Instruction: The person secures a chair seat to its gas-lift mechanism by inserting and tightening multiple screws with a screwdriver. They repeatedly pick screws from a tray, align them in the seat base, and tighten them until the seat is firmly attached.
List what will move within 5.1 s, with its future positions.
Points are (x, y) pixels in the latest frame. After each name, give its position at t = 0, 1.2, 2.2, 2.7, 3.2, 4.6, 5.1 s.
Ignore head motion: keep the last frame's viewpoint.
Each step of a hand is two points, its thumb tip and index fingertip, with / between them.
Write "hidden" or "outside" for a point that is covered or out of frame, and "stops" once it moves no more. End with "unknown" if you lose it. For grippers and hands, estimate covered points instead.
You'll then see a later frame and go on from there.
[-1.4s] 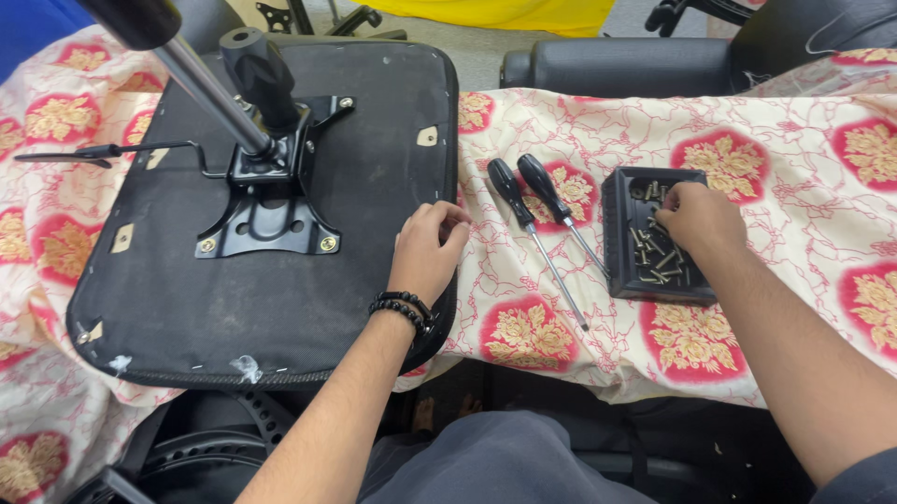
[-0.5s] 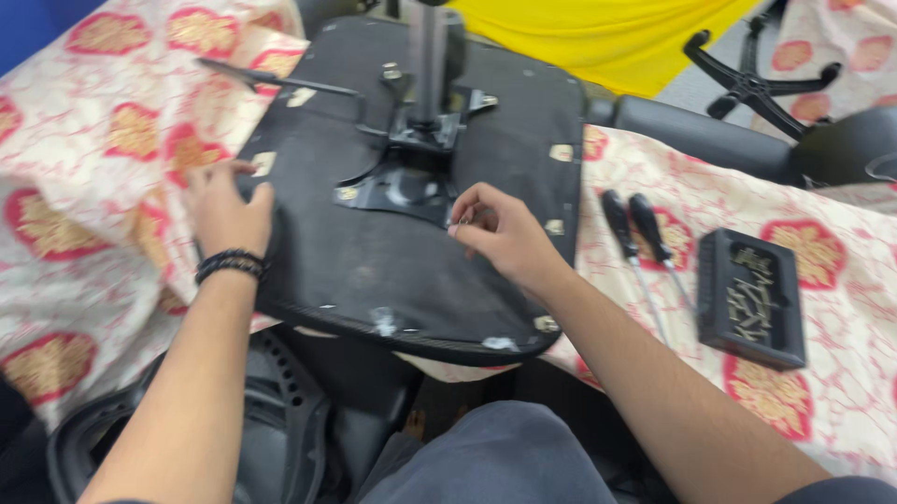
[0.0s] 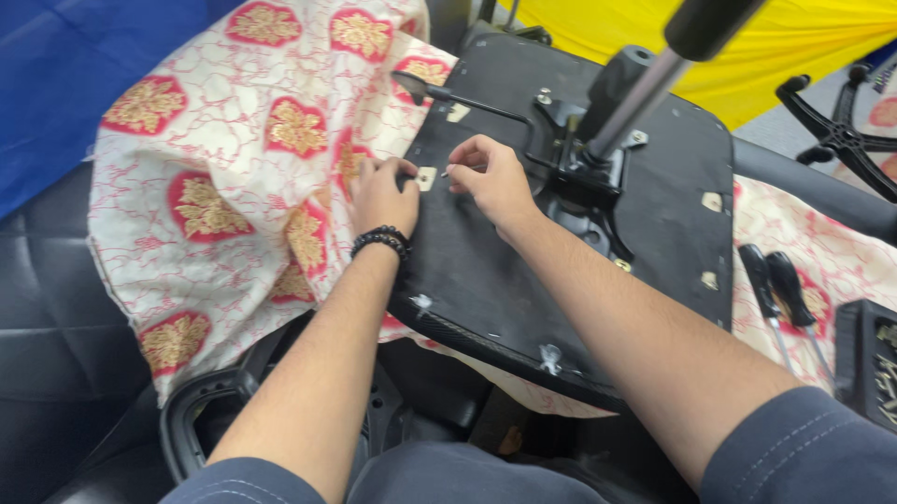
long black-handled screwdriver: (774, 325) (774, 325) (774, 325) (774, 325) (774, 325) (774, 325) (764, 340)
small metal screw: (444, 174) (437, 174) hidden hidden (437, 176) hidden (427, 183)
left hand: (413, 188)/(411, 174) (430, 173)/(425, 173) (423, 171)/(416, 173) (421, 170)/(417, 172) (427, 175)/(415, 176) (437, 183)/(426, 173) (425, 187)/(430, 180)
right hand: (451, 170)/(451, 162) (436, 174)/(446, 170) (430, 181)/(440, 175) (432, 179)/(452, 184) (436, 182)/(446, 172) (684, 211)/(672, 223) (760, 363)/(775, 348)

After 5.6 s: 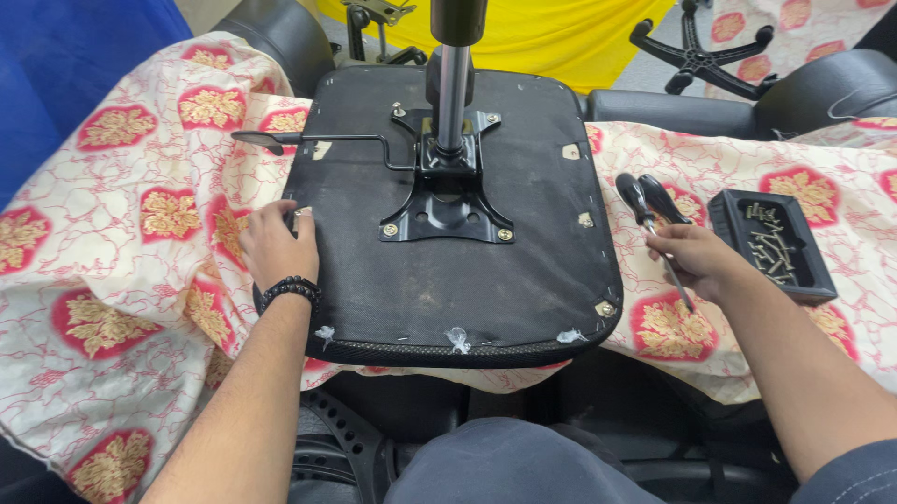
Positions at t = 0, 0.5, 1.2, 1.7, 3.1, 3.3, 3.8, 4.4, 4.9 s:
long black-handled screwdriver: (653, 230) (652, 185) (354, 118) (317, 109) (292, 107) (285, 102) (275, 96) (287, 95) (297, 91)
small metal screw: (300, 213) (304, 214) (315, 202) (321, 200) (318, 198) (316, 199) (316, 202) (315, 206) (319, 210)
left hand: (306, 214)/(291, 207) (309, 211)/(293, 209) (303, 207)/(302, 188) (321, 203)/(312, 200) (324, 200)/(314, 197) (326, 197)/(309, 194) (324, 197)/(308, 200) (327, 201)/(311, 202) (328, 203)/(312, 205)
right hand: (652, 240)/(653, 247) (654, 185)/(643, 196) (351, 122)/(347, 133) (324, 122)/(326, 128) (298, 122)/(309, 132) (292, 121)/(303, 128) (278, 122)/(283, 111) (286, 91)/(291, 58) (290, 90)/(294, 66)

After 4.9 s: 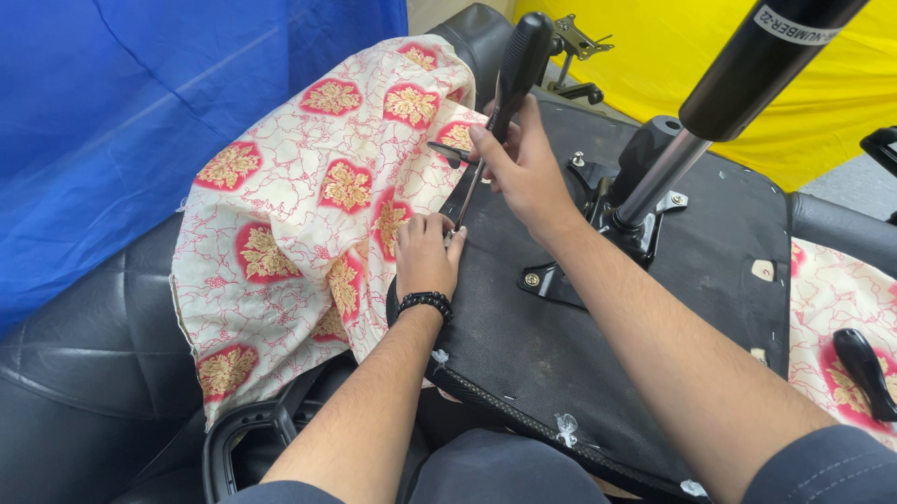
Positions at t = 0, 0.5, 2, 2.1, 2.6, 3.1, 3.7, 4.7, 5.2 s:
long black-handled screwdriver: (491, 144) (488, 147) (479, 137) (483, 135) (481, 141) (471, 139) stops
right hand: (479, 131)/(490, 107) (469, 134)/(478, 112) (461, 128)/(476, 106) (468, 124)/(469, 100) (460, 131)/(473, 112) (458, 126)/(472, 110) (463, 120)/(459, 103) (455, 122)/(466, 109) (453, 125)/(460, 121)

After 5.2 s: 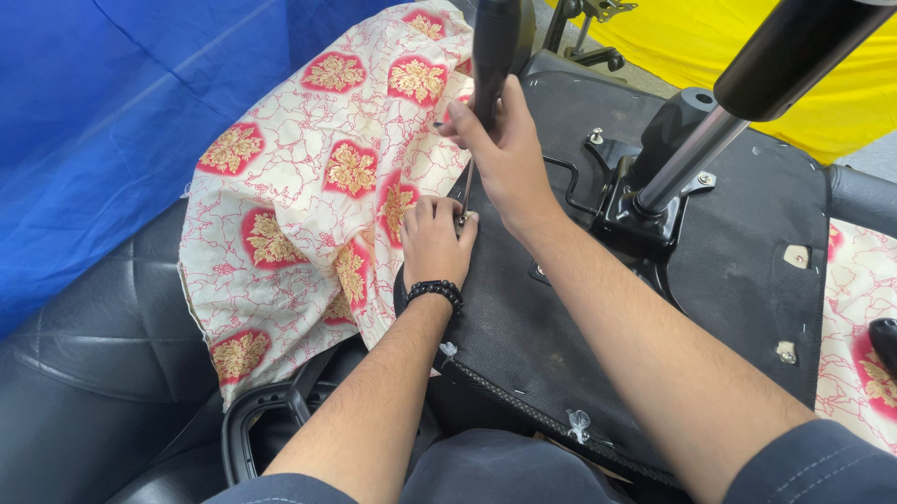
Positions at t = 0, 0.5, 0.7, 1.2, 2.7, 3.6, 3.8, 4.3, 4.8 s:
long black-handled screwdriver: (481, 123) (483, 119) (487, 125) (487, 126) (471, 114) (501, 113) (498, 112) (493, 131) (488, 124)
left hand: (476, 218)/(457, 211) (475, 217)/(457, 212) (475, 218)/(457, 212) (476, 217)/(456, 211) (476, 218)/(457, 213) (470, 222)/(453, 212) (470, 222)/(453, 213) (476, 213)/(463, 208) (492, 215)/(467, 193)
right hand: (457, 104)/(465, 98) (464, 109)/(467, 89) (468, 98)/(475, 90) (466, 105)/(482, 91) (465, 107)/(461, 90) (488, 96)/(485, 91) (487, 95)/(478, 87) (468, 112)/(481, 94) (469, 118)/(489, 91)

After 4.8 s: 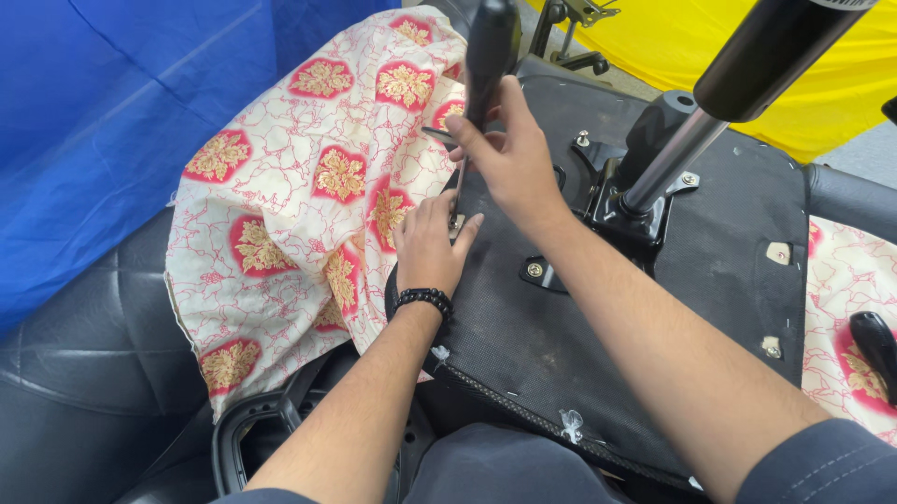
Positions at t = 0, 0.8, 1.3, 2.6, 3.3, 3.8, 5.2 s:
left hand: (480, 219)/(455, 197) (483, 161)/(491, 171) (479, 164)/(480, 169) (473, 179)/(462, 179) (471, 180)/(471, 175) (477, 183)/(467, 178) (472, 190)/(455, 193)
right hand: (453, 123)/(473, 96) (462, 123)/(479, 90) (448, 133)/(470, 100) (458, 143)/(475, 97) (462, 146)/(465, 111) (459, 141)/(476, 96) (451, 148)/(472, 103)

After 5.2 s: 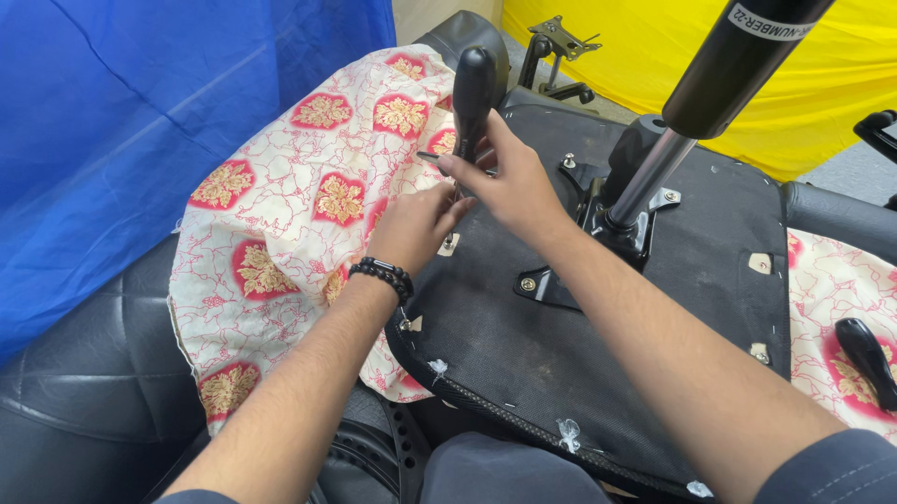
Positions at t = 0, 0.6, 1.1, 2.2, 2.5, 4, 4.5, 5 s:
long black-handled screwdriver: (464, 160) (460, 160) (453, 152) (446, 159) (435, 159) (464, 158) (455, 165) (495, 156)
left hand: (464, 205)/(448, 209) (465, 201)/(454, 204) (458, 202)/(453, 213) (457, 217)/(445, 228) (456, 220)/(445, 229) (453, 223)/(445, 227) (447, 235)/(443, 221) (447, 269)/(442, 239)
right hand: (443, 166)/(462, 126) (442, 164)/(445, 124) (443, 159)/(441, 130) (426, 160)/(432, 131) (423, 163)/(424, 137) (449, 155)/(468, 124) (446, 168)/(460, 125) (481, 158)/(500, 126)

